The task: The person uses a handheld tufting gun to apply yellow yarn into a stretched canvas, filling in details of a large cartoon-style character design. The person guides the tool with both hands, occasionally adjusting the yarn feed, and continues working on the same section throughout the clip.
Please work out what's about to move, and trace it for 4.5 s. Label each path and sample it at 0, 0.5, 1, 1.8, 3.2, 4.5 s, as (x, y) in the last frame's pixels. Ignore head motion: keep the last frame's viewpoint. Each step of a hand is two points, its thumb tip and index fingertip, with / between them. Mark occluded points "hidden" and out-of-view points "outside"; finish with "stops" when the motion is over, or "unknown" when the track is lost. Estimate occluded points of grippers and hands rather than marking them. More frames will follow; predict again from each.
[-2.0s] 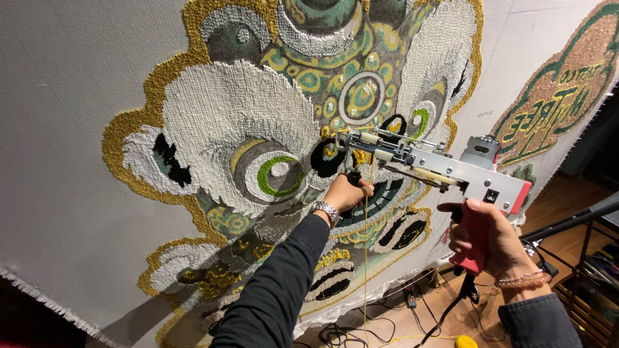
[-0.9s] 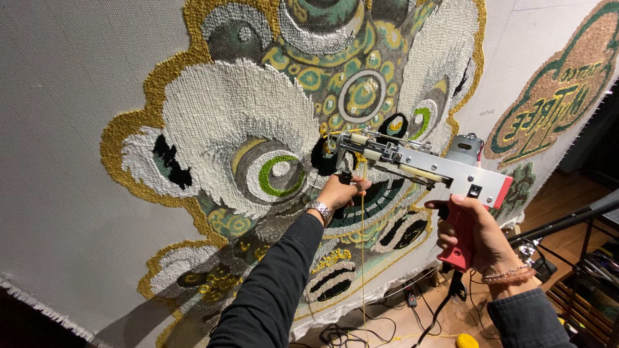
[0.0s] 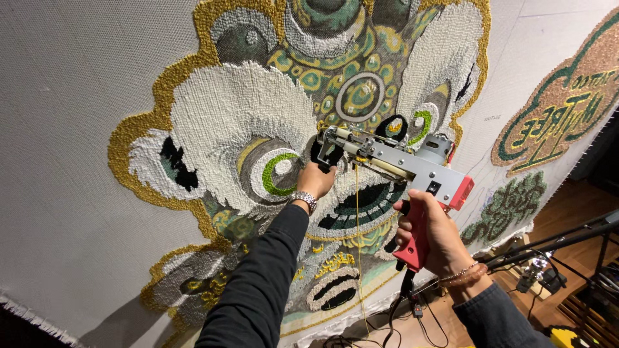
silver and red tufting gun: (401, 164) (402, 162) (398, 159) (393, 157) (390, 157) (477, 175)
yellow yarn strand: (358, 232) (369, 204) (362, 201) (370, 198) (378, 210) (412, 235)
left hand: (334, 168)/(325, 173) (327, 165)/(317, 172) (331, 165)/(324, 172) (329, 159)/(320, 171) (334, 159)/(322, 164) (337, 153)/(332, 127)
right hand: (413, 192)/(396, 207) (413, 190)/(399, 205) (405, 192)/(400, 206) (399, 195)/(406, 212) (442, 180)/(424, 144) (511, 212)/(482, 203)

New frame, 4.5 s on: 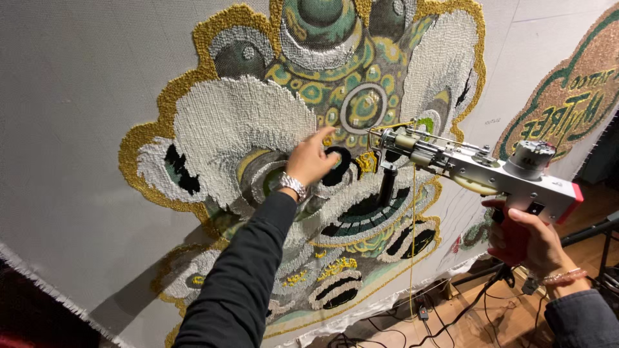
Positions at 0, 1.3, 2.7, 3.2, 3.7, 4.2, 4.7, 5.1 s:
silver and red tufting gun: (479, 176) (455, 197) (466, 205) (455, 201) (432, 191) (327, 174) (354, 211) (330, 220)
yellow yarn strand: (414, 237) (393, 250) (391, 271) (391, 265) (388, 244) (457, 289) (482, 269) (460, 253)
left hand: (337, 157)/(332, 131) (331, 152)/(327, 125) (393, 223)/(394, 228) (389, 214)/(393, 208) (371, 210)/(377, 208) (300, 207)/(306, 202) (327, 230)/(333, 230) (304, 236)/(311, 240)
right hand: (514, 213)/(485, 205) (485, 231)/(456, 223) (511, 238)/(475, 239) (561, 248)/(487, 228) (402, 306)/(416, 311) (602, 329)/(615, 332) (585, 133)/(568, 136) (519, 146)/(511, 151)

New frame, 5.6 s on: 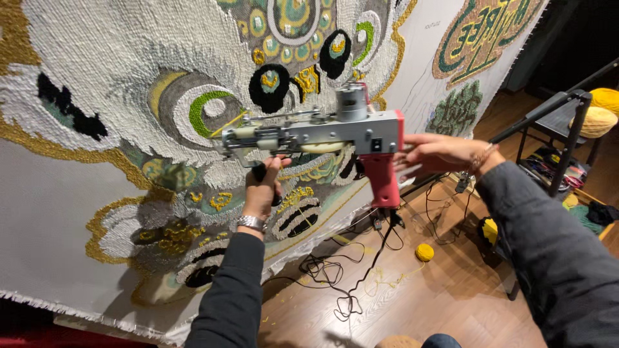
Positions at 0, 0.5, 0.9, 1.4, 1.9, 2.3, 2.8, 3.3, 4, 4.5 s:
silver and red tufting gun: (324, 133) (373, 115) (387, 112) (403, 101) (411, 100) (421, 107) (413, 94) (395, 87) (390, 82) (376, 78)
yellow yarn strand: (319, 229) (305, 219) (320, 210) (334, 197) (330, 190) (340, 192) (346, 176) (322, 175) (329, 176) (319, 175)
left hand: (277, 161)/(282, 158) (311, 144)/(313, 141) (321, 147)/(328, 145) (336, 133)/(335, 132) (345, 128)/(337, 139) (353, 132)/(340, 143) (342, 123)/(325, 138) (326, 120)/(309, 136) (321, 115)/(307, 131) (311, 110)/(298, 122)
right hand: (409, 157)/(384, 145) (409, 136)/(396, 152) (426, 134)/(413, 152) (435, 125)/(420, 144) (440, 128)/(427, 144) (450, 135)/(434, 149) (442, 123)/(423, 139) (424, 117)/(408, 131) (418, 109)/(403, 125) (404, 106)/(400, 119)

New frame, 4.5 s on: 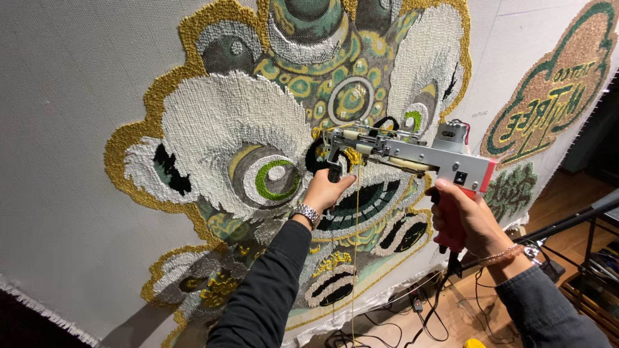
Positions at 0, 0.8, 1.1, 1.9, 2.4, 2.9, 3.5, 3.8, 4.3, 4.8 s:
silver and red tufting gun: (416, 157) (390, 152) (388, 150) (388, 148) (389, 146) (391, 145) (393, 144) (394, 147) (397, 150) (400, 152)
yellow yarn strand: (356, 237) (341, 225) (340, 221) (357, 200) (375, 195) (354, 203) (341, 203) (357, 198) (358, 202) (357, 207)
left hand: (354, 177)/(341, 185) (324, 164)/(313, 169) (323, 162)/(311, 166) (320, 159)/(309, 161) (319, 158)/(309, 161) (322, 156)/(308, 160) (318, 157)/(306, 156) stops
right hand: (442, 184)/(437, 195) (403, 180)/(413, 177) (402, 179)/(411, 177) (399, 179)/(408, 174) (399, 177)/(412, 194) (403, 173)/(393, 187) (409, 170)/(391, 187) (410, 172)/(392, 188) (412, 171)/(395, 188) (415, 175)/(394, 189)

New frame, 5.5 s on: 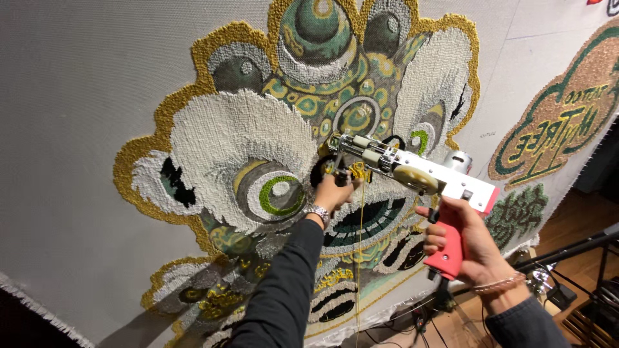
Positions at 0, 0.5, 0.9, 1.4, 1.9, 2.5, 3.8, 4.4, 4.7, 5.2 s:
silver and red tufting gun: (422, 170) (457, 181) (463, 183) (458, 197) (453, 198) (456, 195) (440, 185) (437, 178) (433, 177) (430, 175)
yellow yarn strand: (361, 237) (384, 249) (381, 251) (388, 254) (386, 255) (389, 260) (377, 259) (371, 259) (367, 263) (368, 263)
left hand: (357, 182)/(349, 180) (391, 191)/(387, 185) (390, 191)/(390, 190) (342, 161)/(332, 165) (325, 153)/(322, 156) (329, 156)/(319, 161) (373, 209)/(367, 197) (373, 203)/(369, 204) (371, 205)/(366, 204) (369, 203)/(360, 206)
right hand: (448, 201)/(418, 212) (489, 214)/(457, 226) (496, 220)/(462, 229) (488, 229)/(456, 239) (488, 231)/(456, 239) (489, 227)/(458, 235) (482, 217)/(449, 226) (476, 210)/(445, 223) (473, 206)/(444, 220) (467, 204)/(438, 217)

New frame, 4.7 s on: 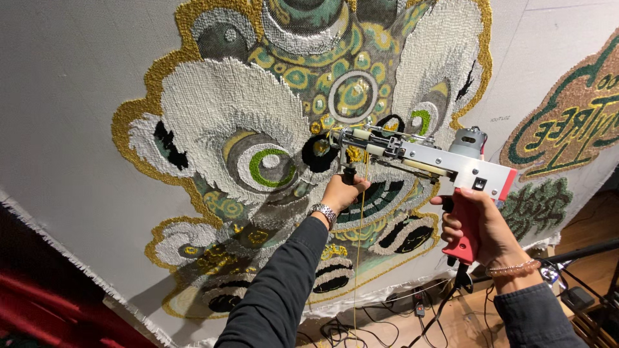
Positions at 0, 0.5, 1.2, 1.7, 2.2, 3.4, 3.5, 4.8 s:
silver and red tufting gun: (431, 159) (427, 158) (419, 150) (400, 140) (391, 140) (394, 141) stops
yellow yarn strand: (359, 242) (358, 241) (357, 232) (350, 220) (343, 217) (348, 188) (351, 195) (362, 191)
left hand: (368, 185)/(364, 184) (366, 183)/(357, 186) (358, 173)/(356, 178) (331, 162)/(324, 171) (328, 159)/(320, 169) (329, 155)/(321, 161) (329, 155)/(320, 162) (324, 153)/(312, 156)
right hand: (463, 191)/(434, 204) (457, 188)/(429, 200) (447, 179)/(420, 192) (416, 169)/(410, 180) (404, 175)/(416, 183) (406, 177)/(417, 183) (406, 177)/(418, 184) (410, 168)/(391, 185)

